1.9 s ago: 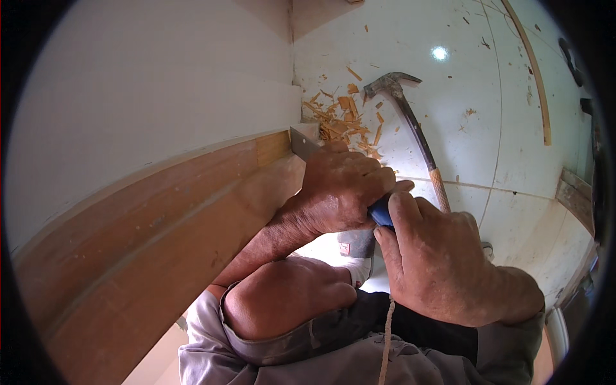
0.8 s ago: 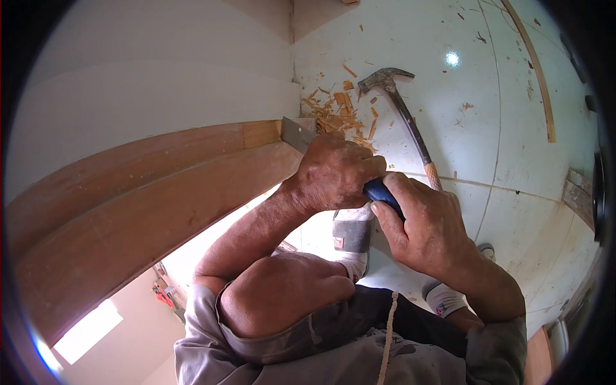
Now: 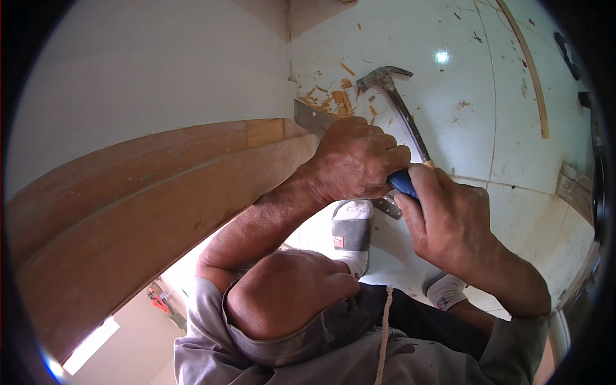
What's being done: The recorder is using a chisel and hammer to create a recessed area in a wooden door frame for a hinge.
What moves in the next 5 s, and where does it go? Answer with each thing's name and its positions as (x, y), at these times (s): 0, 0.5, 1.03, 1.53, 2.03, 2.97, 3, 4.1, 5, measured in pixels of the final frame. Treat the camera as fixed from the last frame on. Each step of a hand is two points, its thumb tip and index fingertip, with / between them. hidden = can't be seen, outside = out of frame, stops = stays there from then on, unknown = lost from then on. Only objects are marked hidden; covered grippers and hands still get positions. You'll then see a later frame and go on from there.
wide chisel with blue handle: (398, 180) (395, 192) (383, 189) (389, 181) (388, 178) (390, 152) (390, 151) (385, 182) (388, 178)
left hand: (393, 172)/(390, 160) (390, 185)/(384, 177) (378, 182)/(372, 174) (380, 173)/(378, 166) (379, 169)/(377, 163) (382, 146)/(377, 144) (382, 144)/(377, 143) (380, 177)/(374, 166) (385, 175)/(379, 162)
right hand: (403, 200)/(418, 174) (404, 210)/(410, 192) (394, 206)/(398, 190) (402, 197)/(406, 184) (401, 193)/(406, 180) (402, 165)/(414, 150) (401, 161)/(415, 145) (406, 185)/(412, 198) (408, 178)/(419, 197)

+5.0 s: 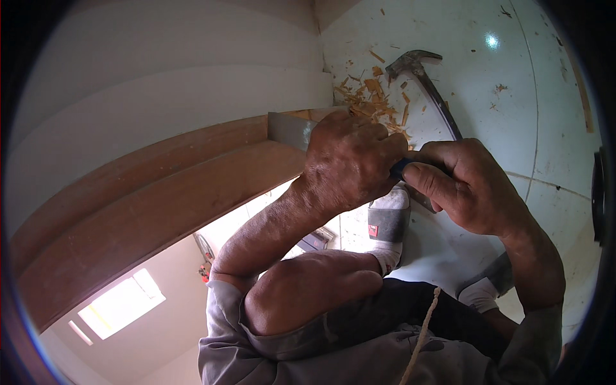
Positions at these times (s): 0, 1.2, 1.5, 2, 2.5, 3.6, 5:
wide chisel with blue handle: (397, 168) (398, 168) (397, 168) (397, 168) (395, 168) (405, 159) (385, 124)
claw hammer: (445, 113) (445, 113) (445, 113) (445, 113) (445, 113) (445, 113) (546, 122)
left hand: (401, 166)/(391, 152) (401, 165)/(392, 152) (401, 165)/(392, 152) (400, 165)/(391, 152) (399, 164)/(388, 151) (415, 152)/(388, 145) (382, 122)/(372, 114)
right hand: (409, 169)/(429, 190) (410, 169)/(430, 190) (409, 171)/(431, 191) (409, 171)/(431, 193) (407, 174)/(432, 192) (475, 86)/(465, 116) (517, 135)/(517, 137)

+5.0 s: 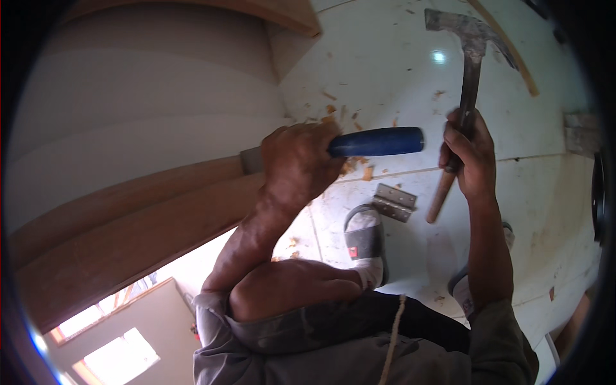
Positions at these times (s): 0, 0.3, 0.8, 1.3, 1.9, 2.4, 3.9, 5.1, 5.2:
wide chisel with blue handle: (342, 145) (344, 145) (345, 143) (341, 142) (344, 139) (339, 132) (342, 135) (342, 150) (341, 150)
claw hammer: (468, 101) (483, 162) (492, 176) (512, 179) (475, 163) (482, 157) (488, 164) (498, 192) (469, 182)
right hand: (450, 124)/(453, 127) (452, 162)/(458, 176) (456, 176)/(462, 186) (475, 170)/(483, 191) (448, 175)/(458, 191) (453, 166)/(462, 181) (456, 169)/(464, 186) (461, 185)/(469, 204) (439, 190)/(449, 207)

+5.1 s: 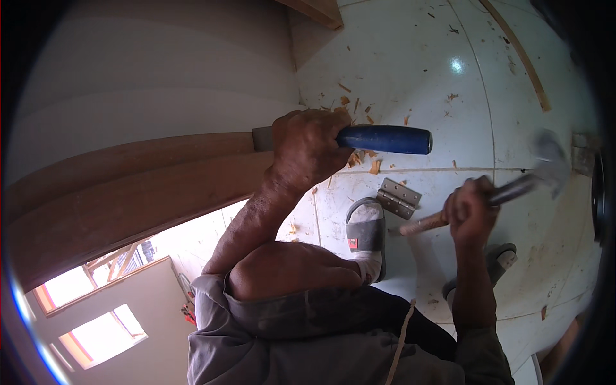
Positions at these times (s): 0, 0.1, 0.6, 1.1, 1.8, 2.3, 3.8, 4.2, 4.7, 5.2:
wide chisel with blue handle: (348, 137) (347, 136) (343, 137) (317, 138) (300, 141) (277, 124) (355, 132) (355, 129) (350, 122) (330, 114)
claw hammer: (502, 194) (474, 183) (480, 186) (464, 158) (477, 152) (460, 151) (427, 164) (428, 163) (462, 134) (461, 157)
left hand: (342, 136)/(338, 129) (344, 135)/(339, 130) (343, 133)/(336, 131) (330, 135)/(321, 133) (329, 130)/(305, 135) (312, 103)/(314, 120) (350, 134)/(348, 125) (349, 129)/(345, 124) (349, 126)/(343, 118) (339, 118)/(335, 107)
right hand: (466, 183)/(472, 203) (442, 188)/(452, 205) (446, 183)/(455, 205) (441, 163)/(448, 180) (455, 157)/(461, 172) (445, 155)/(452, 168) (415, 165)/(423, 176) (416, 164)/(422, 175) (437, 143)/(445, 159) (439, 168)/(447, 183)

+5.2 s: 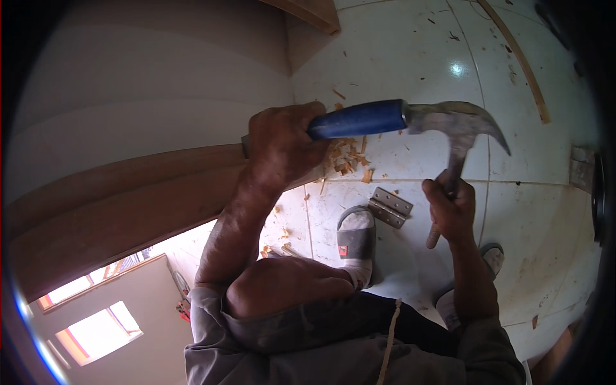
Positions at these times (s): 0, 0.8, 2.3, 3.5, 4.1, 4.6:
wide chisel with blue handle: (320, 127) (301, 131) (351, 136) (279, 166) (281, 163) (278, 159)
claw hammer: (452, 173) (456, 157) (426, 176) (397, 131) stops
left hand: (329, 130)/(325, 119) (326, 133)/(318, 131) (370, 158)/(334, 140) (330, 157)/(330, 143) (325, 154)/(323, 146) (322, 145)/(321, 136)
right hand: (430, 182)/(437, 198) (437, 160)/(445, 172) (424, 175)/(437, 175) (333, 157)/(352, 154) (326, 148)/(341, 146) (324, 136)/(341, 132)

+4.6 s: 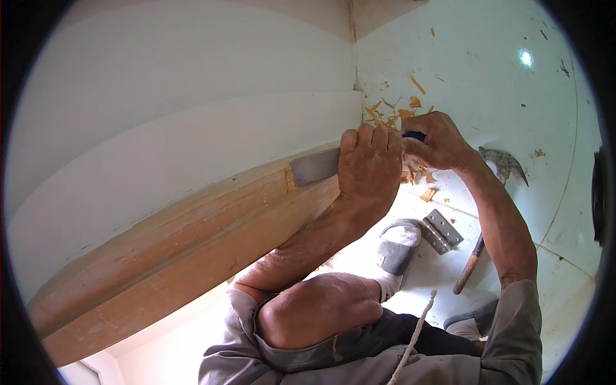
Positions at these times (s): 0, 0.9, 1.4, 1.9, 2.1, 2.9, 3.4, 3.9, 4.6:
left hand: (390, 157)/(390, 144) (401, 162)/(403, 154) (389, 165)/(392, 156) (391, 162)/(388, 151) (381, 172)/(386, 163) (378, 173)/(380, 167) (398, 172)/(397, 161) (388, 177)/(391, 167) (383, 181)/(381, 169)
right hand: (396, 150)/(414, 139) (402, 161)/(419, 157) (393, 163)/(405, 159) (394, 155)/(406, 150) (385, 167)/(396, 164) (381, 168)/(391, 166) (399, 167)/(418, 167) (395, 174)/(408, 173) (386, 170)/(403, 170)

